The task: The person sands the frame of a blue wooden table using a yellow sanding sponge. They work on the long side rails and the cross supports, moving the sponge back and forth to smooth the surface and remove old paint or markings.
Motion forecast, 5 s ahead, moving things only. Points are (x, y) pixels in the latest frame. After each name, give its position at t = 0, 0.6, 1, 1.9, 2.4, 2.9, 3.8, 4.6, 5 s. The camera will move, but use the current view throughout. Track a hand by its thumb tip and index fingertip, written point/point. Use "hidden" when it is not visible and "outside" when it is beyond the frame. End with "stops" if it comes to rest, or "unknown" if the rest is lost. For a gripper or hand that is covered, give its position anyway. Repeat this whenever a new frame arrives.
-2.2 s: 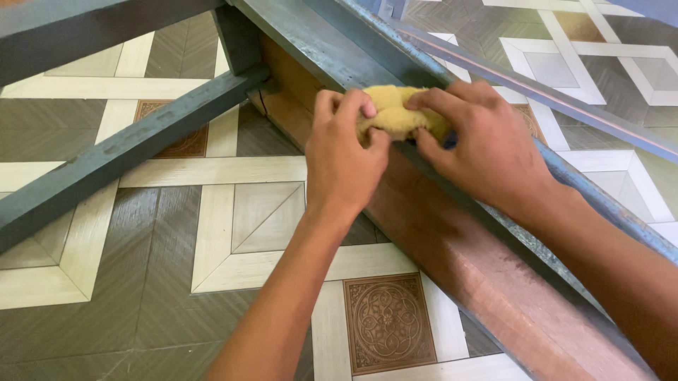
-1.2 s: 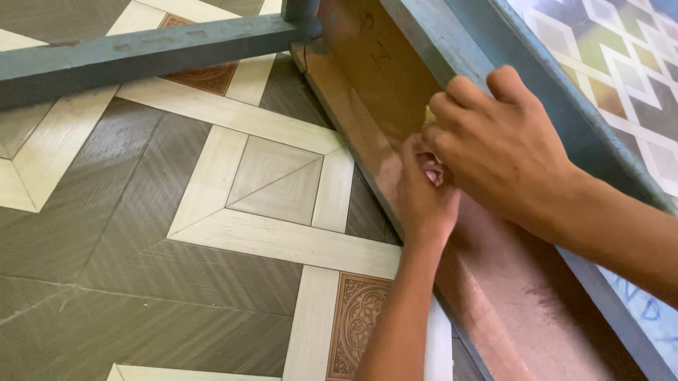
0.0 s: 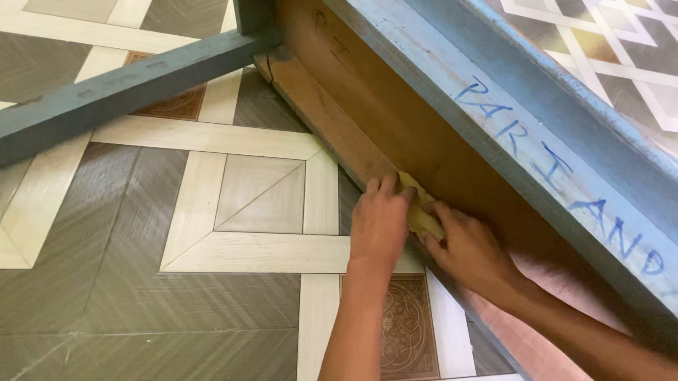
yellow sponge: (420, 208) (451, 255) (367, 158) (373, 177) (335, 153) (390, 228) (353, 157) (147, 88) outside
left hand: (399, 213)/(413, 194) (432, 248)/(445, 233) (347, 179)/(356, 146) (349, 167)/(367, 154) (305, 162)/(317, 142) (363, 238)/(377, 211) (332, 172)/(336, 145) (116, 105)/(115, 86) outside
right hand: (425, 234)/(431, 207) (448, 277)/(465, 249) (378, 184)/(379, 157) (381, 193)/(384, 167) (349, 173)/(344, 148) (400, 250)/(408, 222) (360, 177)/(364, 151) (180, 116)/(170, 86) outside

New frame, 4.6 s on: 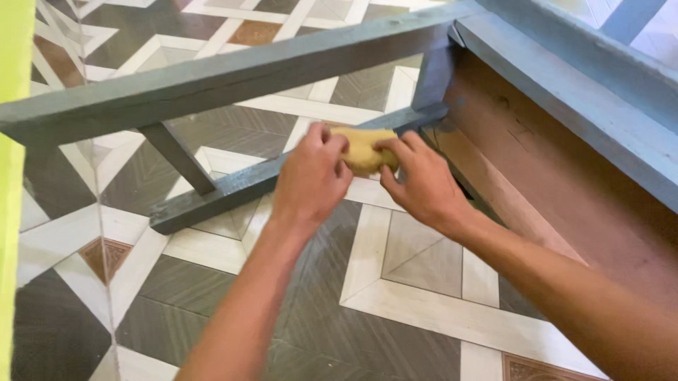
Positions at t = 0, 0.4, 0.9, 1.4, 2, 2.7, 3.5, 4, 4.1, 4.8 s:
yellow sponge: (362, 150) (269, 25) (281, 20) (305, 29) (280, 37) (256, 37) (106, 79) (217, 41) (244, 34) (111, 75)
left hand: (341, 164)/(341, 150) (242, 49)/(242, 26) (257, 31)/(258, 17) (290, 57)/(287, 37) (263, 62)/(255, 45) (239, 60)/(232, 42) (100, 104)/(85, 85) (200, 57)/(196, 39) (231, 52)/(226, 33) (102, 104)/(86, 86)
right hand: (383, 170)/(378, 148) (295, 19)/(281, 1) (311, 16)/(301, 6) (332, 36)/(322, 20) (305, 39)/(298, 27) (286, 38)/(275, 29) (137, 93)/(109, 62) (249, 46)/(224, 26) (280, 38)/(254, 21) (149, 92)/(112, 65)

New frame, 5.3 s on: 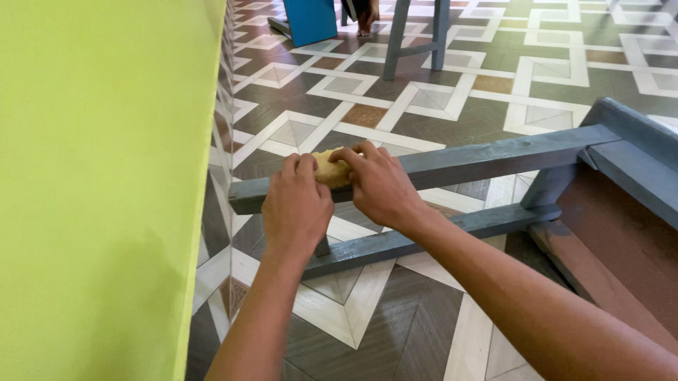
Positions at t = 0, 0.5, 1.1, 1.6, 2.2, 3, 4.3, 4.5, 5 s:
yellow sponge: (331, 167) (383, 156) (280, 180) (396, 152) (335, 167) (456, 141) (469, 139) (463, 142) (542, 127)
left hand: (318, 184)/(314, 166) (372, 175)/(368, 156) (267, 195)/(262, 178) (386, 169)/(383, 151) (323, 185)/(313, 166) (443, 158)/(444, 137) (453, 155)/(447, 138) (448, 158)/(439, 140) (526, 146)/(527, 119)
right hand: (358, 177)/(336, 156) (407, 165)/(389, 146) (306, 186)/(285, 170) (426, 155)/(404, 141) (345, 185)/(337, 161) (477, 148)/(465, 131) (489, 149)/(477, 133) (482, 156)/(468, 137) (570, 140)/(556, 119)

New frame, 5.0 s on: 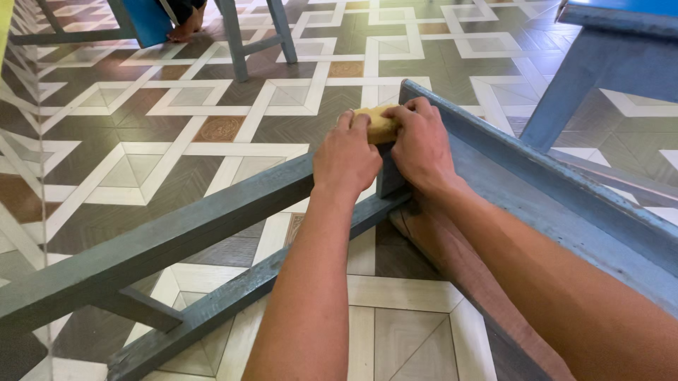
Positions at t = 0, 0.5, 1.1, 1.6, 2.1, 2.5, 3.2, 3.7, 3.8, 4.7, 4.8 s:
yellow sponge: (376, 123) (356, 133) (337, 144) (403, 125) (330, 151) (295, 166) (304, 157) (176, 213) (163, 220) (98, 296) (99, 297)
left hand: (365, 144)/(363, 116) (343, 160)/(341, 129) (329, 166)/(319, 144) (380, 150)/(386, 123) (313, 171)/(311, 150) (286, 185)/(276, 162) (290, 175)/(286, 151) (170, 239)/(159, 219) (154, 250)/(146, 227) (98, 325)/(93, 314) (100, 325)/(97, 315)
right hand: (402, 132)/(387, 113) (383, 138)/(365, 123) (364, 155)/(343, 136) (426, 137)/(410, 115) (359, 161)/(333, 140) (326, 176)/(300, 156) (328, 167)/(308, 148) (197, 232)/(180, 202) (188, 243)/(169, 211) (145, 308)/(117, 298) (148, 306)/(121, 296)

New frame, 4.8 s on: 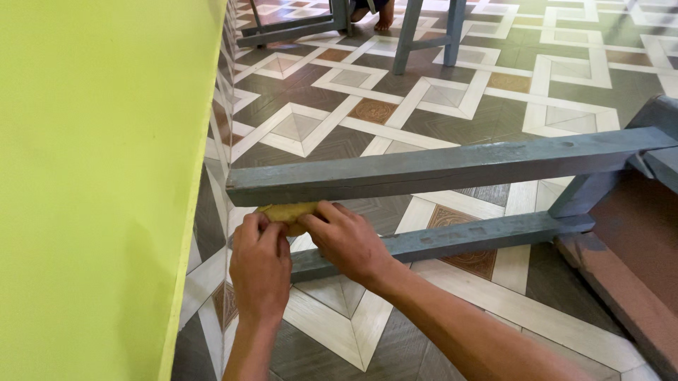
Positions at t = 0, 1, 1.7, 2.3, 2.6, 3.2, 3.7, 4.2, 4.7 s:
yellow sponge: (288, 215) (310, 230) (320, 249) (308, 214) (313, 223) (318, 245) (312, 212) (319, 227) (325, 248)
left hand: (283, 238)/(283, 229) (303, 253)/(301, 241) (312, 268)/(312, 258) (305, 239)/(305, 225) (306, 249)/(308, 235) (313, 263)/(311, 254) (308, 236)/(306, 224) (316, 253)/(314, 240) (319, 269)/(318, 263)
right hand: (317, 236)/(304, 220) (330, 247)/(327, 235) (336, 257)/(331, 249) (332, 226)/(327, 217) (334, 238)/(330, 228) (336, 251)/(334, 245) (336, 225)/(334, 215) (339, 238)/(339, 231) (341, 251)/(338, 246)

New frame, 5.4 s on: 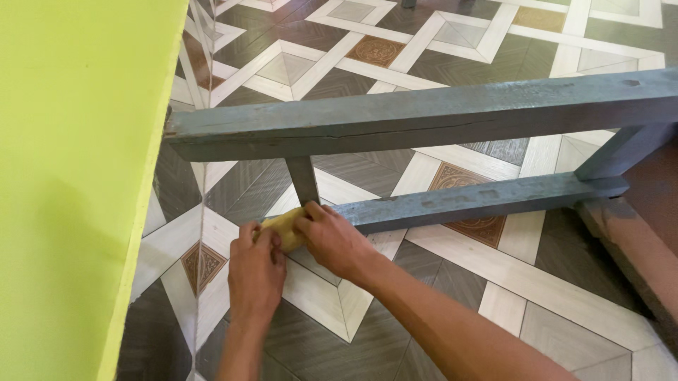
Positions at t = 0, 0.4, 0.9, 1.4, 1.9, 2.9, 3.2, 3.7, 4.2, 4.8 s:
yellow sponge: (285, 229) (322, 219) (299, 227) (289, 225) (369, 208) (409, 194) (394, 195) (348, 201) (429, 185) (393, 192)
left hand: (276, 252)/(275, 240) (315, 243)/(312, 228) (293, 253)/(289, 230) (284, 248)/(280, 228) (365, 237)/(361, 211) (406, 237)/(402, 192) (393, 239)/(384, 199) (358, 238)/(342, 208) (434, 231)/(422, 187) (400, 235)/(388, 196)
right hand: (309, 239)/(300, 232) (348, 224)/(339, 218) (324, 234)/(317, 224) (316, 241)/(294, 227) (397, 217)/(376, 198) (436, 214)/(418, 186) (424, 212)/(404, 188) (378, 228)/(348, 205) (445, 216)/(434, 186) (410, 228)/(394, 201)

